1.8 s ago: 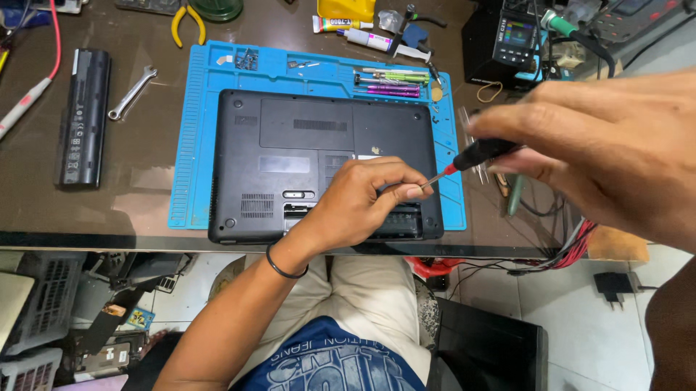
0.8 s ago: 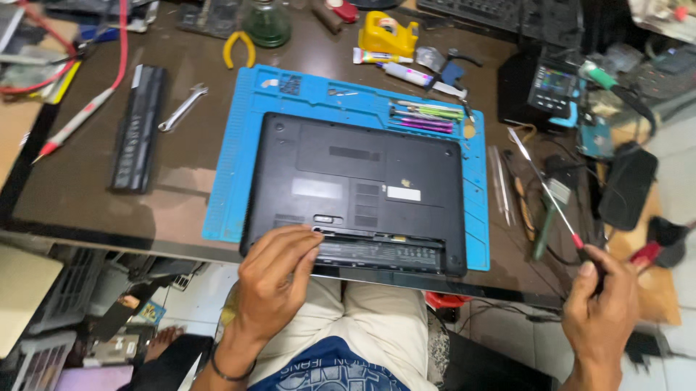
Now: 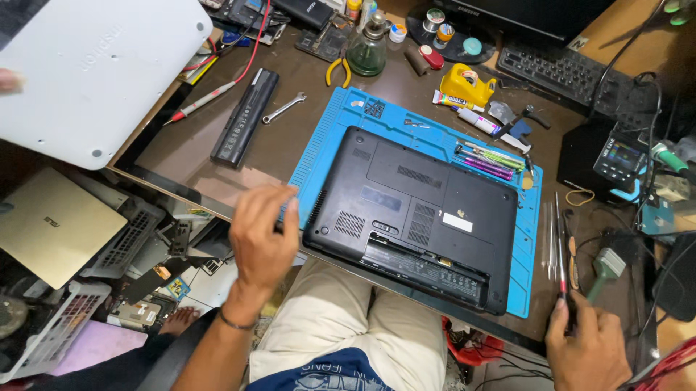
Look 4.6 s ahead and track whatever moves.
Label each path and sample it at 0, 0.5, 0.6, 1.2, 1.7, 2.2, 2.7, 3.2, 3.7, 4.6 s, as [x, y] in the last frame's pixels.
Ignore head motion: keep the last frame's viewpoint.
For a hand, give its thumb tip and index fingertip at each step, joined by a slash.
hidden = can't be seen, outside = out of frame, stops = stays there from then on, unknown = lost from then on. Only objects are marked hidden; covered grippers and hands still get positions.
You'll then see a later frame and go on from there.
black laptop battery: [246, 117] [252, 111] [251, 110] [406, 152] [586, 288] [520, 257] [398, 253] [399, 258] [417, 264] [417, 274]
left hand: [292, 206]/[297, 197] [256, 143]/[229, 133] [254, 144]/[229, 135] [410, 224]/[413, 180] [479, 315]/[498, 252] [363, 236]/[368, 205] [393, 250]/[406, 231] [388, 253]/[398, 245] [395, 260]/[405, 249] [384, 264]/[392, 254]
right hand: [569, 307]/[577, 298] [578, 317]/[573, 304] [576, 318]/[573, 305] [525, 299]/[541, 275] [617, 301]/[593, 255] [518, 290]/[527, 233] [403, 277]/[409, 233] [398, 278]/[403, 237] [398, 281]/[411, 244] [464, 307]/[472, 280]

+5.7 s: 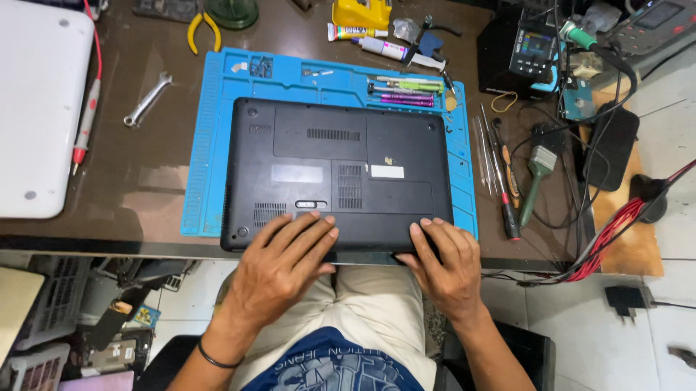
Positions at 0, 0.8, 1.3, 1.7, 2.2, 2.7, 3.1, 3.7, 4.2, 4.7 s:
black laptop battery: [368, 235] [367, 236] [367, 233] [361, 231] [363, 234] [363, 246] [361, 212] [368, 251] [362, 243] [355, 246]
black laptop: [339, 176] [339, 176] [339, 176] [339, 177] [343, 184] [347, 177] [360, 154] [335, 196] stops
green handled paintbrush: [541, 168] [541, 168] [541, 168] [541, 168] [541, 168] [541, 168] [541, 168] [541, 168] [541, 168] [561, 171]
left hand: [341, 270]/[336, 237] [308, 257]/[326, 235] [300, 254]/[328, 229] [257, 200]/[219, 184] [256, 188]/[228, 184] [232, 206]/[206, 184] [233, 197]/[189, 145] [242, 187]/[216, 213] [243, 176]/[214, 194] [231, 181]/[223, 162]
right hand: [400, 260]/[413, 234] [421, 266]/[414, 237] [426, 266]/[414, 237] [427, 209]/[457, 225] [423, 202]/[453, 228] [431, 222]/[465, 218] [442, 196]/[491, 158] [428, 195]/[453, 197] [430, 198]/[451, 193] [555, 186]/[552, 162]

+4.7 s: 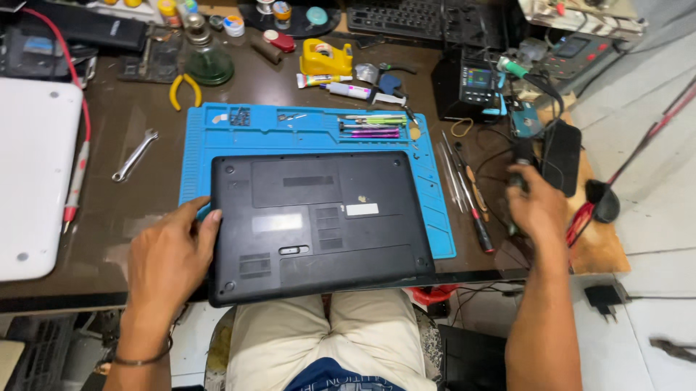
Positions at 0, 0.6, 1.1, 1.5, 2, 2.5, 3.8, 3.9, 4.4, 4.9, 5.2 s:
green handled paintbrush: [520, 182] [411, 263] [433, 132] [393, 156] [404, 133] [239, 276] [378, 247] [399, 197] [424, 151] [336, 137] [362, 131]
left hand: [216, 223]/[208, 207] [214, 224]/[206, 198] [248, 235]/[216, 197] [231, 226]/[204, 195] [210, 217]/[193, 190] [177, 206]/[179, 186] [280, 255]/[260, 213] [278, 255]/[260, 214] [279, 253]/[260, 214] [234, 229]/[208, 189] [207, 219]/[192, 186]
right hand: [516, 196]/[511, 175] [415, 261]/[395, 254] [422, 133]/[422, 121] [378, 161]/[386, 149] [396, 146]/[410, 139] [222, 290]/[221, 293] [373, 255]/[364, 242] [394, 203]/[391, 192] [415, 151]/[422, 143] [331, 140]/[338, 135] [355, 143]/[367, 127]

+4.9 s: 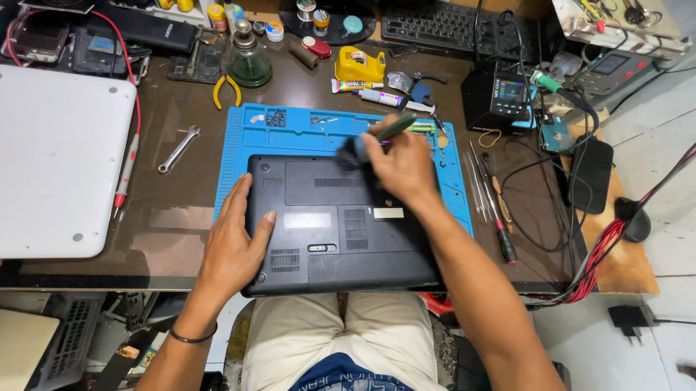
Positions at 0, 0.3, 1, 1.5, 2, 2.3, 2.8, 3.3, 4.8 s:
black laptop: [345, 223] [345, 223] [345, 223] [345, 223] [345, 223] [345, 223] [345, 223] [345, 225] [366, 171]
green handled paintbrush: [372, 140] [397, 136] [267, 295] [493, 184] [466, 245] [487, 167] [490, 159] [472, 235] [491, 220]
left hand: [272, 221]/[250, 182] [248, 210]/[235, 178] [220, 195]/[233, 179] [287, 224]/[264, 184] [303, 238]/[284, 200] [298, 237]/[280, 200] [292, 233]/[273, 194] [263, 202]/[243, 191] [254, 175]/[211, 118]
right hand: [367, 143]/[374, 138] [390, 146]/[403, 132] [259, 315]/[245, 310] [480, 184]/[485, 180] [450, 247]/[453, 242] [484, 163]/[489, 162] [488, 159]/[492, 155] [453, 242]/[450, 258] [464, 203]/[487, 186]

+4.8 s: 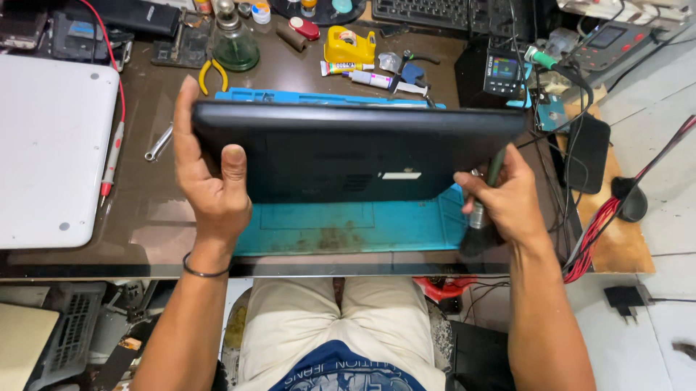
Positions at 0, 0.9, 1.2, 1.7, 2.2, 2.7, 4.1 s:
black laptop: [353, 152] [358, 202] [353, 204] [346, 209] [344, 206] [347, 171] [335, 166]
green handled paintbrush: [484, 201] [471, 164] [451, 130] [428, 47] [436, 60] [442, 14] [293, 141]
left hand: [233, 156]/[187, 97] [226, 200]/[215, 173] [236, 266]/[136, 205] [256, 349]/[227, 303] unknown
right hand: [456, 184]/[480, 167] [435, 202]/[481, 184] [436, 147]/[465, 132] [408, 66]/[432, 65] [415, 86]/[442, 69] [418, 44]/[460, 36] [296, 160]/[284, 143]

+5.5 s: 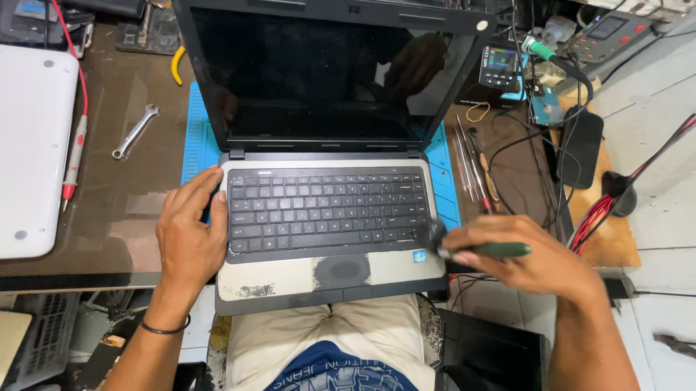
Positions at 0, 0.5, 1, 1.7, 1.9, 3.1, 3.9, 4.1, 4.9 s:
green handled paintbrush: [465, 247] [477, 250] [234, 266] [292, 168] [263, 175] [474, 94] [335, 156] [388, 81] [280, 148]
left hand: [219, 199]/[222, 177] [218, 205]/[218, 178] [214, 210]/[221, 184] [198, 202]/[200, 166] [188, 162]/[192, 130] [197, 84]/[219, 94] [198, 86]/[217, 96] [197, 86]/[216, 100] [201, 91]/[216, 98]
right hand: [463, 256]/[447, 244] [457, 258]/[463, 257] [211, 275]/[213, 264] [274, 187]/[266, 174] [247, 192]/[239, 169] [445, 118]/[447, 101] [338, 159]/[325, 149] [358, 121]/[342, 108] [283, 156]/[264, 160]

